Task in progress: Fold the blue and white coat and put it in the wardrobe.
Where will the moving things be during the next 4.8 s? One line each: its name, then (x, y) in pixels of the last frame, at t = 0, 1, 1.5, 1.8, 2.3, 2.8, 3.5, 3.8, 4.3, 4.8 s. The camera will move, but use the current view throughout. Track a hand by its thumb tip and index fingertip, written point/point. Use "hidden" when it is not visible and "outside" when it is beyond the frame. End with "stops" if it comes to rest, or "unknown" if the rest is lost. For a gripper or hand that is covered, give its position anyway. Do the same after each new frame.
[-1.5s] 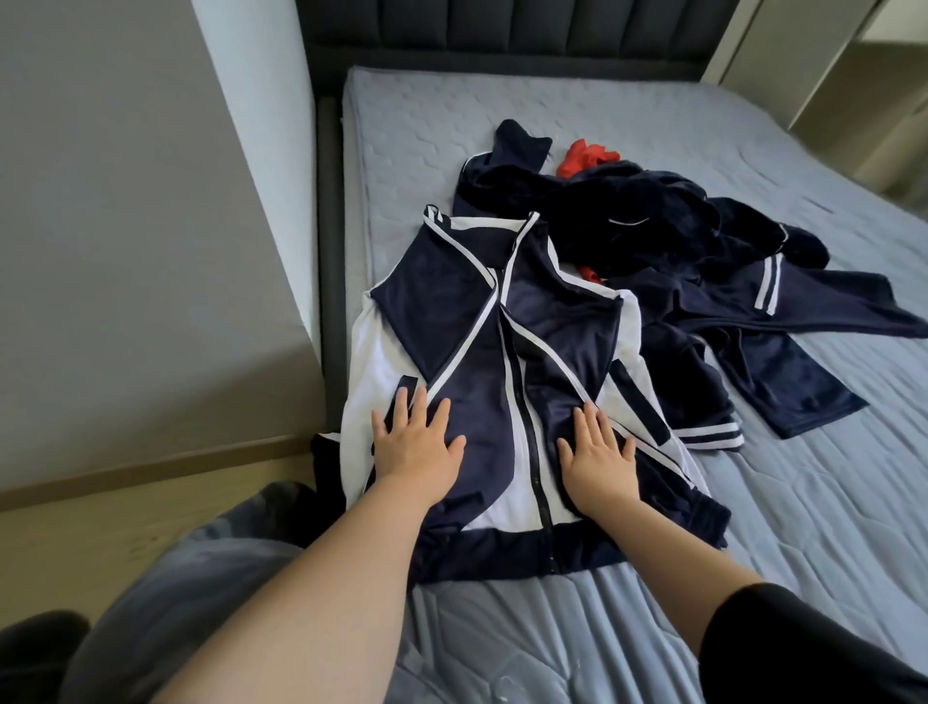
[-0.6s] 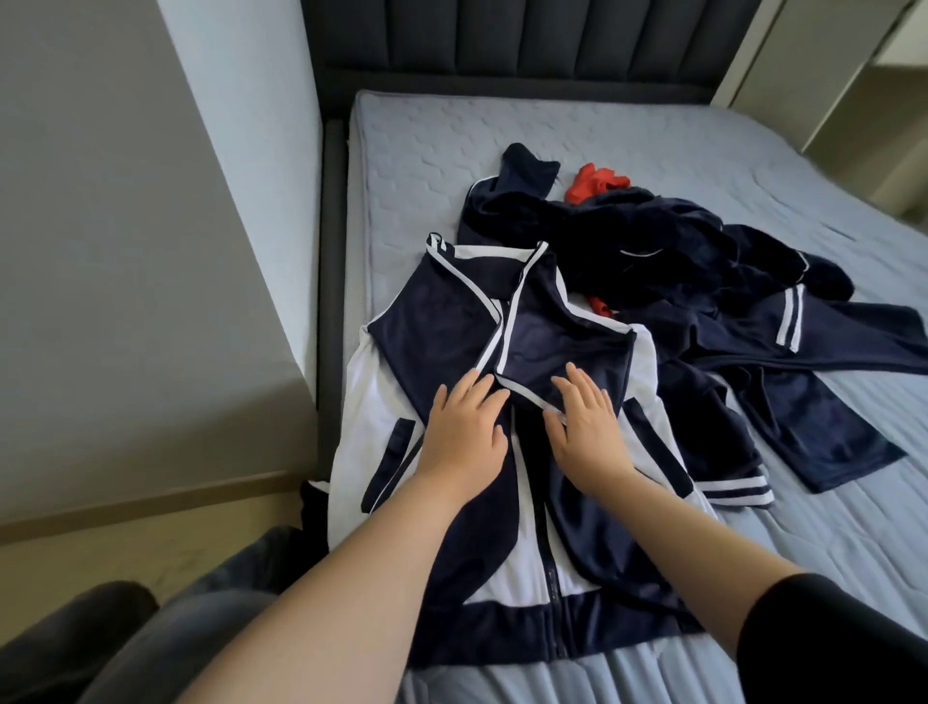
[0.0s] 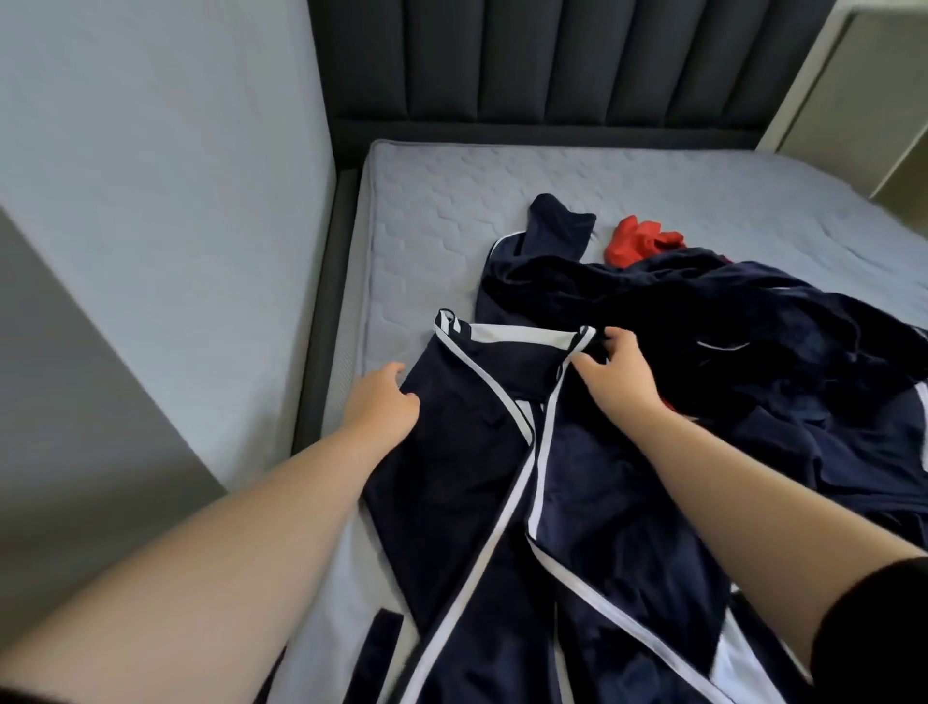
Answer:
blue and white coat: (529, 544) (564, 632) (561, 647) (554, 630) (554, 615) (551, 647) (541, 629) (549, 635) (546, 637) (552, 613)
left hand: (406, 395)/(400, 362) (427, 496)/(432, 493) (435, 571)/(442, 555) (416, 426)/(410, 434) (397, 435)/(398, 455) (406, 493)/(408, 513) (496, 501)/(476, 448) (474, 499)/(446, 449) (436, 491)/(392, 445) (467, 495)/(465, 410)
right hand: (572, 352)/(604, 329) (704, 524)/(681, 498) (665, 545)/(654, 533) (663, 426)/(669, 460) (660, 427)/(655, 444) (682, 493)/(695, 535) (587, 482)/(603, 440) (616, 484)/(637, 445) (647, 490)/(682, 456) (607, 475)/(599, 442)

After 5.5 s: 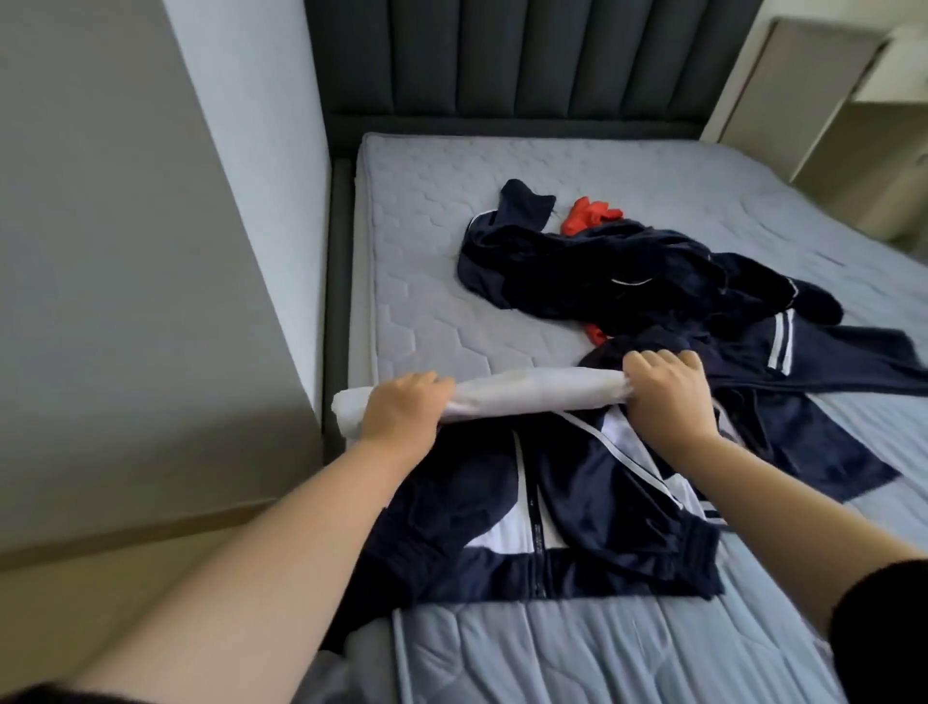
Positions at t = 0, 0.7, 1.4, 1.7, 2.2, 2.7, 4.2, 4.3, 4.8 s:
blue and white coat: (534, 472) (522, 518) (519, 502) (517, 509) (520, 507) (517, 516) (532, 517) stops
left hand: (417, 403)/(435, 394) (487, 590)/(445, 580) (415, 544)/(471, 505) (425, 568)/(440, 563) (442, 447)/(426, 404) (442, 473)/(422, 432) (528, 520)/(529, 467) (524, 517)/(524, 464) (518, 515)/(519, 464)
right hand: (650, 393)/(645, 387) (637, 581)/(629, 549) (693, 568)/(666, 551) (673, 581)/(650, 554) (663, 426)/(683, 437) (691, 417)/(696, 439) (739, 505)/(719, 509) (744, 506)/(721, 493) (723, 560)/(702, 529)

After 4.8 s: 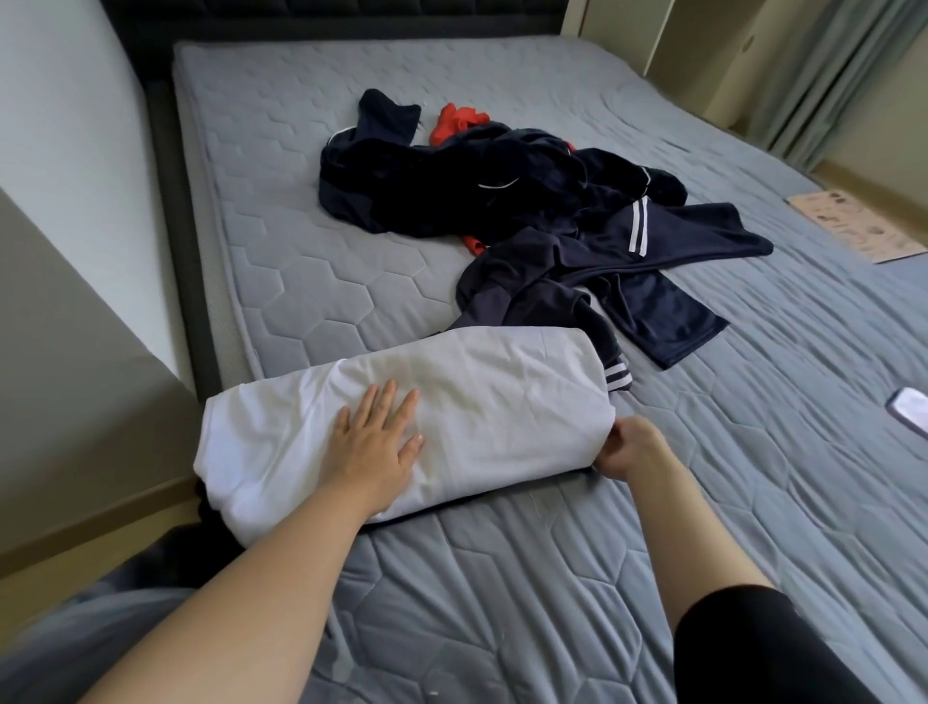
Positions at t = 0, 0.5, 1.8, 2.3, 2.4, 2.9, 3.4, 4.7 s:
blue and white coat: (428, 428) (426, 429) (453, 418) (379, 420) (324, 433) (437, 444) (396, 440) (422, 450)
left hand: (415, 429)/(410, 382) (407, 431)/(400, 382) (306, 443)/(286, 442) (252, 386)/(270, 375) (247, 385)/(264, 376) (403, 403)/(411, 371) (316, 368)/(292, 338) (352, 366)/(338, 346)
right hand: (598, 422)/(581, 402) (566, 404)/(587, 352) (393, 401)/(393, 371) (338, 378)/(327, 376) unknown

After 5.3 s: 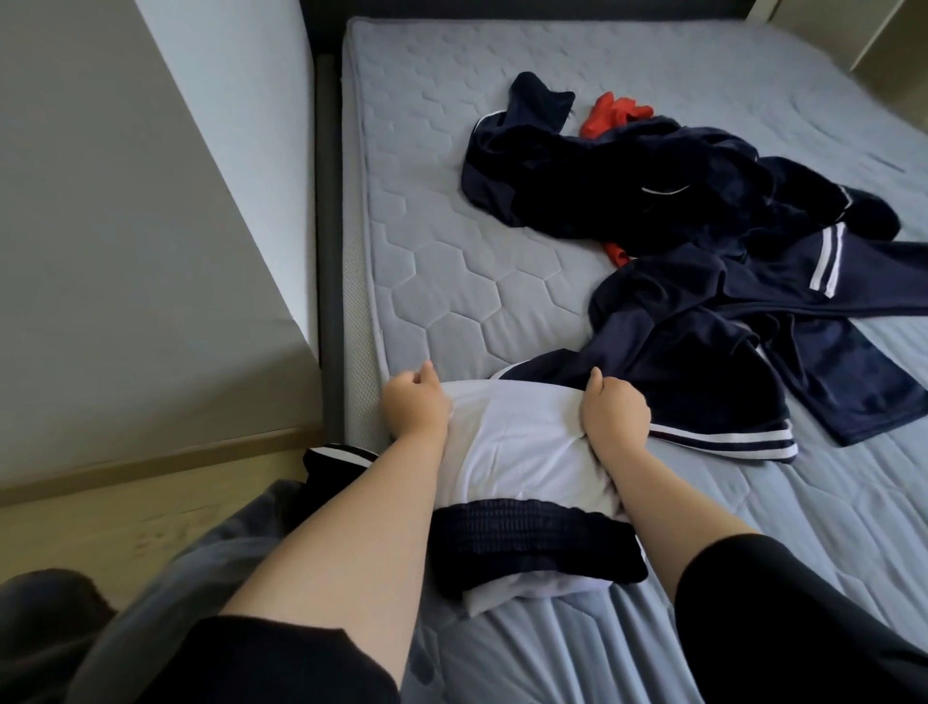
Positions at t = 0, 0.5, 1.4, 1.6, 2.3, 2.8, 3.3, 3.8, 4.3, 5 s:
blue and white coat: (525, 486) (551, 492) (381, 376) (49, 365) hidden hidden hidden hidden hidden hidden
left hand: (421, 363)/(427, 399) (561, 449)/(549, 397) (338, 336)/(272, 225) outside unknown
right hand: (600, 369)/(595, 402) (623, 418)/(626, 455) (340, 291)/(389, 307) outside/(27, 273) unknown

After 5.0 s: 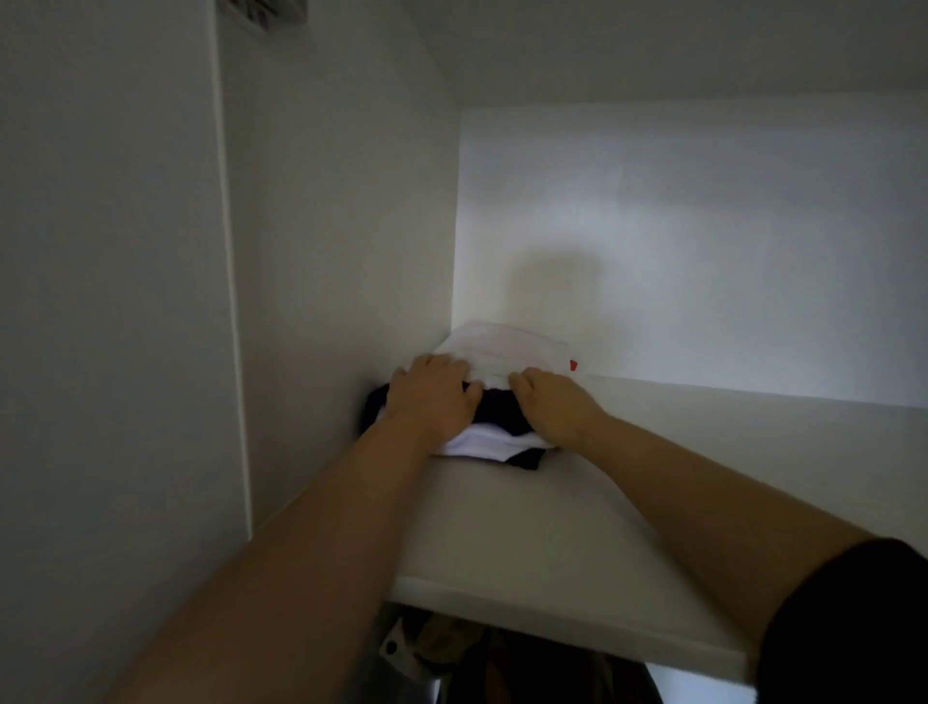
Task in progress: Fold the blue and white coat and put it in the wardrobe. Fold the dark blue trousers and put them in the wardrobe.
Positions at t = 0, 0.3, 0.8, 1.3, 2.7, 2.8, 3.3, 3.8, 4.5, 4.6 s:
blue and white coat: (486, 418) (484, 441) stops
left hand: (474, 378)/(465, 358) (620, 392)/(611, 334) unknown
right hand: (511, 395)/(515, 371) (694, 410)/(714, 368) unknown

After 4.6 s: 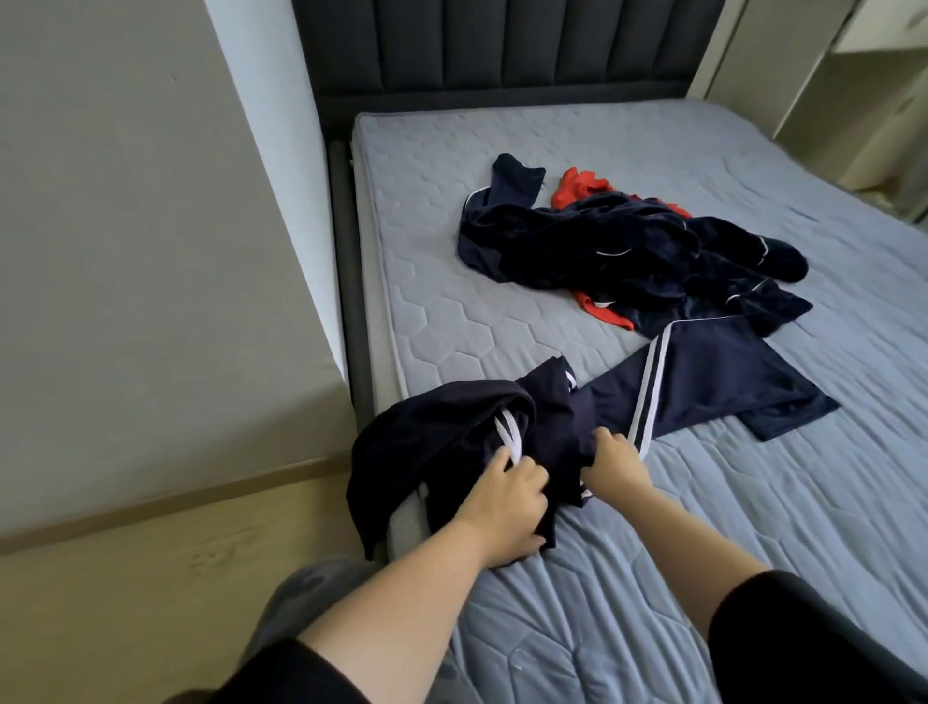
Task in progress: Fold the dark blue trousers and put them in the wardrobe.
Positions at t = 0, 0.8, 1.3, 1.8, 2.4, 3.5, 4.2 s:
dark blue trousers with white stripes: (539, 433) (526, 375) hidden hidden hidden hidden hidden
left hand: (537, 553)/(520, 519) (517, 261)/(529, 273) outside unknown
right hand: (592, 466)/(597, 438) (540, 349)/(540, 322) outside unknown

